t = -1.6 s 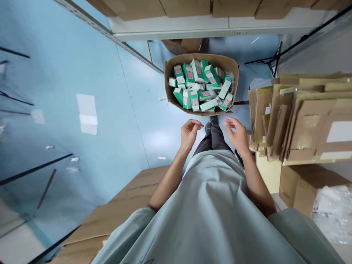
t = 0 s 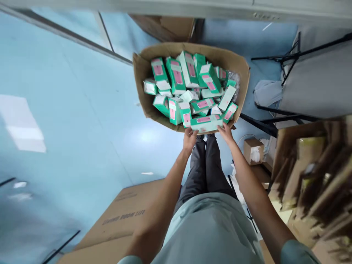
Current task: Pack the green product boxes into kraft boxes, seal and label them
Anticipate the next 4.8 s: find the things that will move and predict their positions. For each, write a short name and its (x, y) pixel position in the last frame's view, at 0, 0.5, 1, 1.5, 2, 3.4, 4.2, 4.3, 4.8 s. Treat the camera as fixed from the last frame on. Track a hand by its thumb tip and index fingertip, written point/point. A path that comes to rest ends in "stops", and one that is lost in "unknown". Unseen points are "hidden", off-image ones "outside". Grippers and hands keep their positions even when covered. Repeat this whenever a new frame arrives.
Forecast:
green product box with pink picture: (207, 123) (235, 168) outside outside outside outside outside outside outside
left hand: (198, 129)/(194, 128) (203, 165)/(203, 164) outside outside outside outside outside outside outside
right hand: (216, 125)/(216, 123) (261, 201)/(262, 177) outside outside outside outside outside outside outside

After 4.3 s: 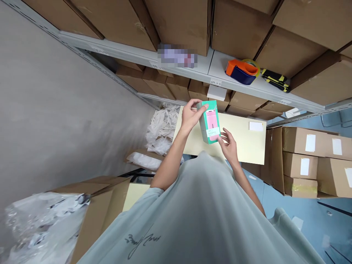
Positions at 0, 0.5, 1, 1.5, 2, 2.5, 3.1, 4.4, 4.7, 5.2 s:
green product box with pink picture: (210, 122) (214, 123) (211, 128) (210, 127) (214, 130) (215, 130) (225, 124) (198, 131) (184, 126) (182, 116)
left hand: (208, 105)/(202, 103) (205, 105)/(205, 100) (209, 111)/(209, 111) (212, 114)/(207, 108) (207, 114)/(209, 112) (212, 117)/(209, 110) (223, 123)/(220, 114) (192, 115)/(193, 118) (182, 114)/(184, 114) (182, 120)/(183, 117)
right hand: (217, 137)/(220, 128) (216, 139)/(217, 129) (219, 143)/(211, 138) (206, 143)/(218, 128) (221, 144)/(218, 139) (221, 143)/(217, 136) (220, 140)/(226, 130) (200, 142)/(200, 138) (184, 134)/(189, 133) (182, 124)/(188, 124)

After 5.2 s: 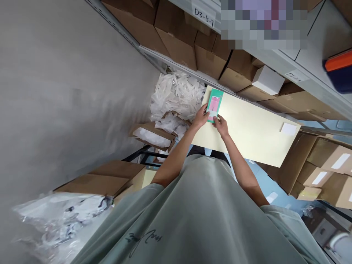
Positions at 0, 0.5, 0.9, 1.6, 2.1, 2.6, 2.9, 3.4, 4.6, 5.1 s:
kraft box with white labels: hidden outside outside outside outside outside outside (207, 191) (255, 142) (256, 144)
left hand: (213, 111)/(211, 105) (203, 137)/(203, 136) (171, 193)/(173, 191) outside outside outside outside (174, 262)/(169, 236) (248, 143)/(248, 136) (243, 145)/(249, 136)
right hand: (212, 116)/(215, 114) (209, 137)/(208, 135) (182, 184)/(185, 179) outside outside outside outside (249, 208)/(250, 189) (276, 154)/(271, 154) (275, 151)/(274, 147)

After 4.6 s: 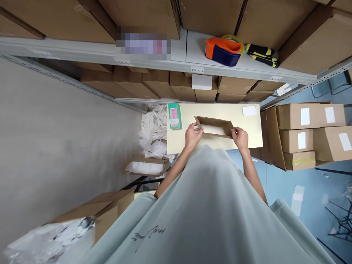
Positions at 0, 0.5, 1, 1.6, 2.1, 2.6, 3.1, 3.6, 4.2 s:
left hand: (203, 129)/(200, 124) (197, 132)/(200, 123) (197, 134)/(198, 126) (201, 131)/(199, 122) (206, 129)/(203, 121) (216, 135)/(210, 123) (213, 125)/(211, 122) (214, 119)/(210, 119) (210, 122)/(205, 119)
right hand: (232, 129)/(231, 132) (230, 127)/(231, 125) (227, 111)/(229, 111) (229, 107)/(230, 110) (226, 116)/(227, 112) (230, 128)/(232, 121) (228, 131)/(230, 125) (228, 119)/(231, 121) (224, 120)/(226, 120)

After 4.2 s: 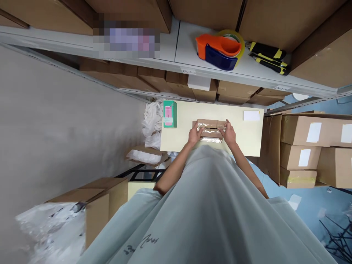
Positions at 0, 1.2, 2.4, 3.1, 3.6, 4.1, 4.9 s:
orange and blue tape dispenser: (219, 51) (215, 45) (199, 142) (207, 141) (213, 139) (219, 146) (207, 129)
left hand: (204, 127)/(200, 123) (207, 85)/(211, 77) (178, 144)/(181, 140) (195, 143)/(195, 142) (204, 147)/(203, 147) (189, 140)/(187, 142) (192, 127)/(191, 128)
right hand: (220, 127)/(222, 126) (220, 62)/(223, 51) (196, 159)/(198, 145) (205, 158)/(207, 146) (210, 156)/(212, 146) (221, 156)/(226, 151) (207, 135)/(216, 133)

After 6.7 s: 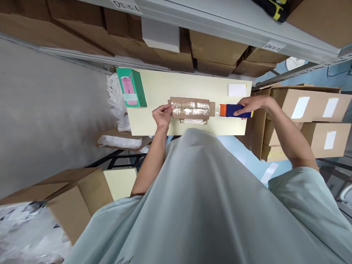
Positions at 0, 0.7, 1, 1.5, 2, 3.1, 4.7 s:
orange and blue tape dispenser: (235, 111) (226, 113) (227, 115) outside outside outside outside
left hand: (174, 106)/(172, 106) (175, 107)/(172, 106) (169, 109)/(166, 108) (176, 26)/outside (176, 82)/(172, 61) (167, 108)/(169, 107) (160, 112)/(158, 106)
right hand: (233, 118)/(241, 117) (216, 120)/(218, 118) (221, 117)/(224, 116) (186, 9)/outside outside (203, 109)/(205, 106) (207, 118)/(211, 112)

